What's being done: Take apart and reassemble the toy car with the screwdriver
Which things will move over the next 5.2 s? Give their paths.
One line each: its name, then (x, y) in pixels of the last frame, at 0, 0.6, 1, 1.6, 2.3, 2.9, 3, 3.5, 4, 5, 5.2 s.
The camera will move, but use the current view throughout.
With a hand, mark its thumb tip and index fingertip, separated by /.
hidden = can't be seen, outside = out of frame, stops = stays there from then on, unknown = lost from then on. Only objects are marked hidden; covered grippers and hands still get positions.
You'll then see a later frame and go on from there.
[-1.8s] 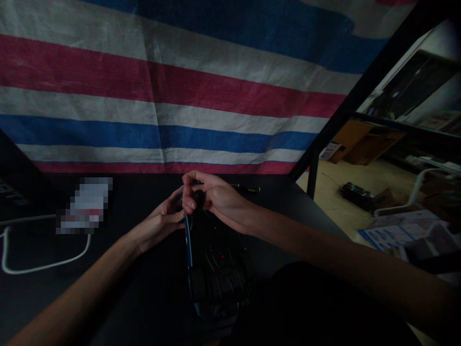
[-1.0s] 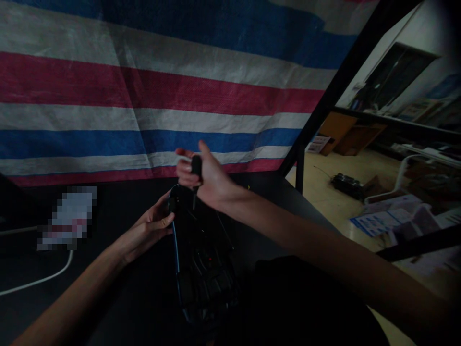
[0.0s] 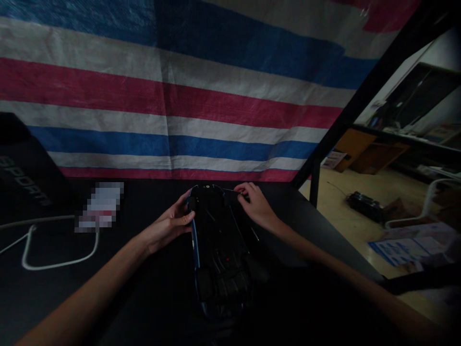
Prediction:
blue toy car body shell: (197, 252) (199, 250) (200, 250) (200, 251) (212, 239) (207, 238) (205, 238) (207, 234) (206, 231) (210, 219) (207, 217)
black toy car chassis: (220, 250) (222, 249) (225, 247) (225, 252) (251, 223) (254, 225) (252, 225) (258, 232) (256, 225) (253, 221) (253, 220)
left hand: (196, 214)/(196, 188) (197, 211)/(194, 185) (198, 212)/(194, 184) (197, 210)/(193, 184) (194, 205)/(189, 184) (187, 199)/(185, 182) (187, 199)/(187, 183) (188, 200)/(191, 189) (190, 191)/(192, 186) (199, 204)/(194, 193) (196, 201)/(192, 190)
right hand: (238, 195)/(233, 191) (186, 201)/(198, 184) (189, 196)/(197, 181) (196, 222)/(197, 193) (245, 191)/(242, 199) (258, 204)/(253, 202) (258, 204)/(252, 201) (259, 206)/(251, 204) (261, 206)/(254, 201) stops

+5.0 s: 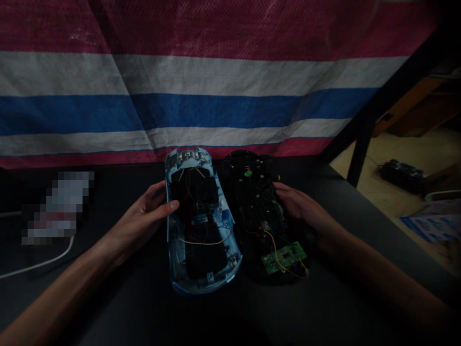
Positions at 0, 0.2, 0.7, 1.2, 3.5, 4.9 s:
blue toy car body shell: (200, 219) (197, 217) (191, 209) (189, 209) (186, 215) (160, 255)
black toy car chassis: (264, 215) (263, 214) (245, 190) (245, 193) (264, 182) (192, 217)
left hand: (180, 202)/(178, 183) (177, 196)/(175, 179) (172, 188)/(172, 172) (169, 185)/(165, 170) (162, 191)/(166, 178) (163, 192)/(162, 175)
right hand: (273, 192)/(263, 185) (273, 192)/(264, 183) (257, 174)/(247, 170) (255, 176)/(247, 171) (274, 172)/(259, 181) (154, 206)/(190, 160)

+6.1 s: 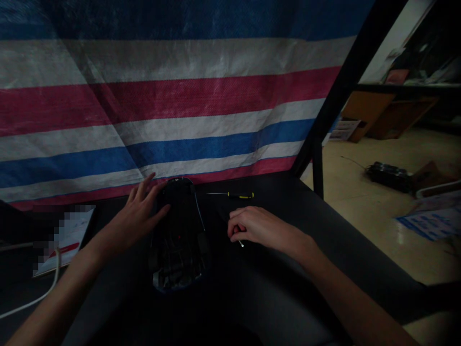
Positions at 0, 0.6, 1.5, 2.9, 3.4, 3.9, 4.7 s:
black-handled screwdriver: (235, 231) (218, 219) (225, 207) (202, 200) (203, 196) (207, 193) (206, 197)
left hand: (172, 206)/(174, 185) (199, 234)/(203, 210) (188, 226)/(199, 213) stops
right hand: (232, 241)/(230, 240) (206, 218)/(203, 218) (218, 208)/(220, 197) (199, 205)/(192, 196) (194, 191)/(198, 196) (200, 193)/(200, 194) (203, 202)/(200, 203)

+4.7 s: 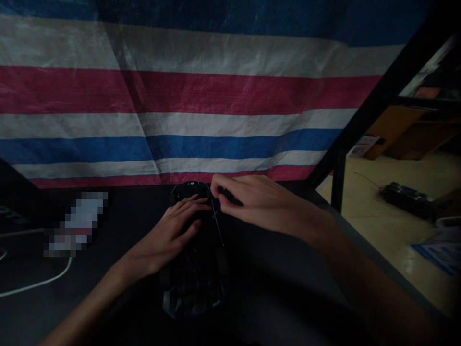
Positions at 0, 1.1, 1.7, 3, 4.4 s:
black-handled screwdriver: (226, 196) (226, 195) (233, 196) (264, 192) (273, 200)
left hand: (204, 223)/(212, 211) (204, 223)/(213, 211) (204, 223)/(213, 210) (206, 218)/(215, 208) (175, 223)/(173, 220)
right hand: (223, 201)/(219, 201) (220, 194)/(222, 197) (229, 199)/(228, 199) (266, 175)/(263, 184) (275, 178)/(269, 189)

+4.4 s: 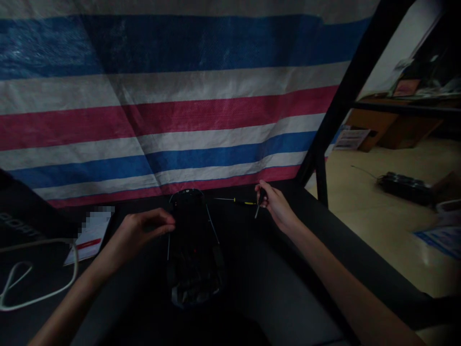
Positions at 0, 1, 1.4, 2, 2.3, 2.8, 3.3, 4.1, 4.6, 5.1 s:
blue toy car body shell: (194, 258) (194, 258) (172, 259) stops
black toy car chassis: (194, 248) (194, 248) (192, 254) (191, 256) (192, 256) (191, 256) (191, 255) (191, 256) stops
black-handled screwdriver: (260, 200) (238, 199) (170, 207) (171, 210) (170, 212) (173, 213) (172, 213) (170, 213) (171, 210) (174, 207)
left hand: (175, 227)/(174, 225) (166, 214)/(161, 203) (170, 227)/(167, 206) (170, 228)/(167, 206) (169, 229)/(167, 206) (170, 229)/(168, 207) stops
right hand: (259, 181)/(257, 191) (232, 180)/(233, 193) (149, 215)/(156, 220) (152, 218)/(155, 216) (158, 214)/(157, 213) (157, 217)/(158, 216) (156, 217)/(158, 217) (152, 219)/(157, 212) (152, 214)/(158, 212) (154, 206)/(164, 205)

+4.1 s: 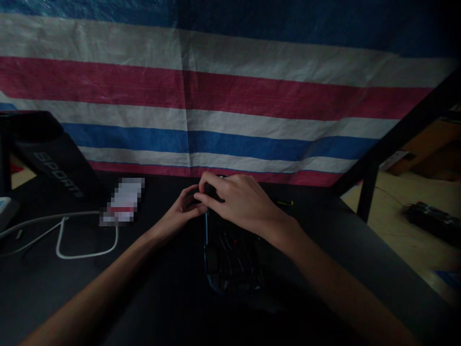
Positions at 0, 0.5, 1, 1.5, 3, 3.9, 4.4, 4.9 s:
blue toy car body shell: (207, 240) (206, 239) (206, 239) (231, 244) stops
black-handled screwdriver: (210, 192) (212, 190) (213, 187) (260, 197) (252, 218) (253, 211) (273, 192) (271, 195)
left hand: (205, 209)/(202, 188) (205, 208)/(202, 187) (205, 208)/(203, 188) (202, 205)/(203, 190) (202, 192)/(200, 191) (249, 213)/(253, 206) (249, 227)/(248, 210) (251, 229)/(249, 211)
right hand: (199, 194)/(201, 188) (200, 189)/(201, 188) (200, 181)/(205, 183) (255, 177)/(253, 185) (245, 195)/(246, 196) (250, 213)/(253, 208) (275, 190)/(281, 182) (271, 197)/(272, 185)

